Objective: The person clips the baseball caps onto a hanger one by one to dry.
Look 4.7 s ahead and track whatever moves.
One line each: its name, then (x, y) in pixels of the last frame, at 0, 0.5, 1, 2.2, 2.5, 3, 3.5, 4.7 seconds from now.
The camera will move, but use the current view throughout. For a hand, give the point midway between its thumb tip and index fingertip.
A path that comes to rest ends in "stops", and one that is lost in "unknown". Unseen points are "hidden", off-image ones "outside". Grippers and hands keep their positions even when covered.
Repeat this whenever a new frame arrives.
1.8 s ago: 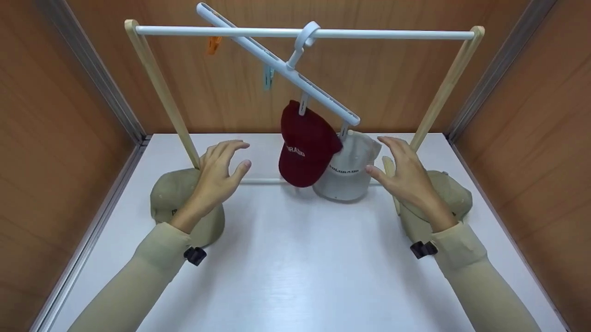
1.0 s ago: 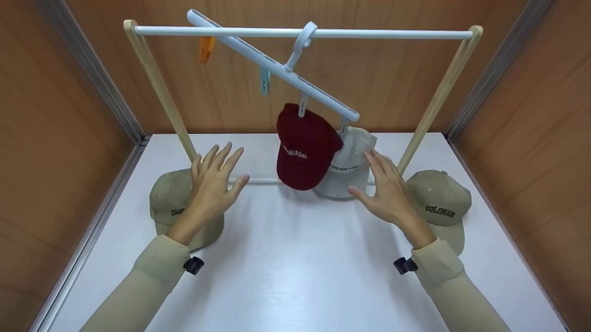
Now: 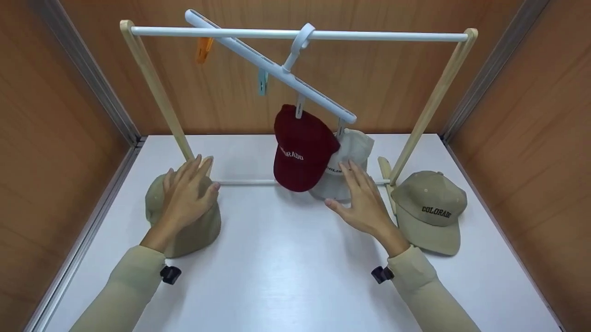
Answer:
left hand: (210, 171) (187, 170) (170, 171) (165, 167) (164, 167) (164, 170) (163, 174) (164, 181)
right hand: (329, 182) (324, 185) (321, 186) (308, 191) (305, 193) (298, 194) (293, 193) (293, 193)

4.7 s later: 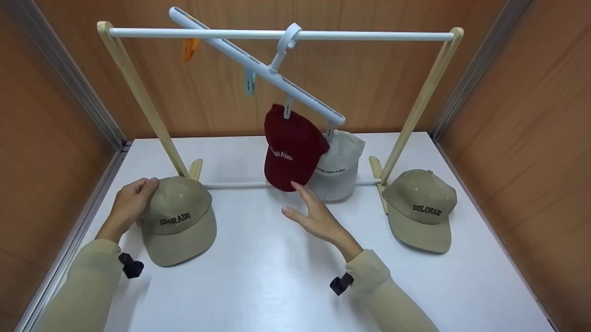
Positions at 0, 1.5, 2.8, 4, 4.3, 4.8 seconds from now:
khaki baseball cap: (178, 219) (187, 215) (213, 212) (234, 212) stops
left hand: (151, 187) (168, 178) (198, 177) (224, 175) stops
right hand: (283, 195) (277, 190) (267, 182) (253, 172) (249, 173) (246, 176)

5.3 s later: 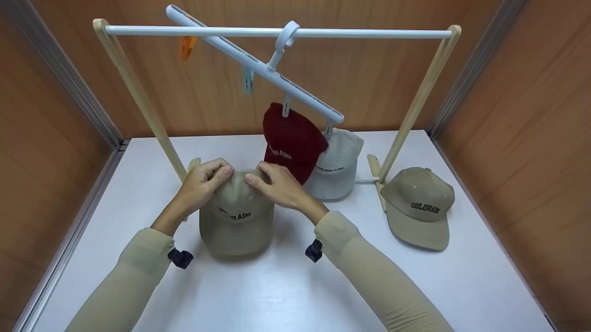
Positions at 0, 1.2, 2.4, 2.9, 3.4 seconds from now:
khaki baseball cap: (236, 212) (248, 205) (246, 183) (245, 175) (246, 162)
left hand: (228, 174) (230, 166) (226, 143) (227, 132) (228, 118)
right hand: (248, 180) (254, 173) (252, 153) (250, 145) (249, 131)

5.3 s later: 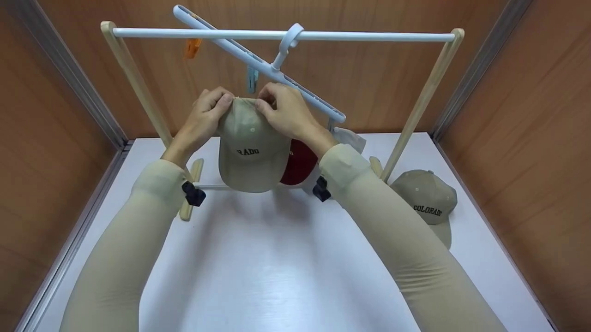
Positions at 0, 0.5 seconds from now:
right hand: (252, 102) (249, 74)

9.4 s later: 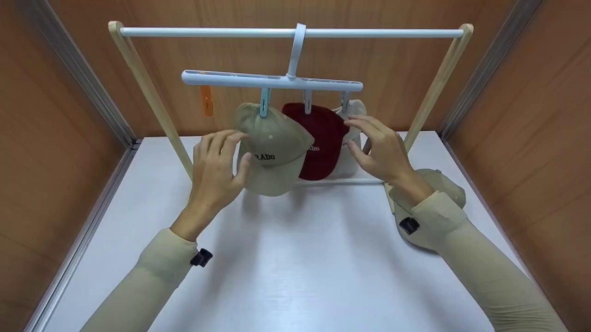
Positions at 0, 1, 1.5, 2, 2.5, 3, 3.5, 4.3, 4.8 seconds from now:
khaki baseball cap: (434, 207) (434, 207) (434, 207) (434, 207) (434, 207) (434, 207) (430, 211) (430, 213) (421, 215)
left hand: (243, 145) (303, 169) (315, 175) (331, 182) (340, 188) (344, 186) (342, 183) stops
right hand: (343, 132) (390, 156) (413, 162) (424, 166) (435, 169) (439, 169) (440, 172) (444, 175) (433, 175)

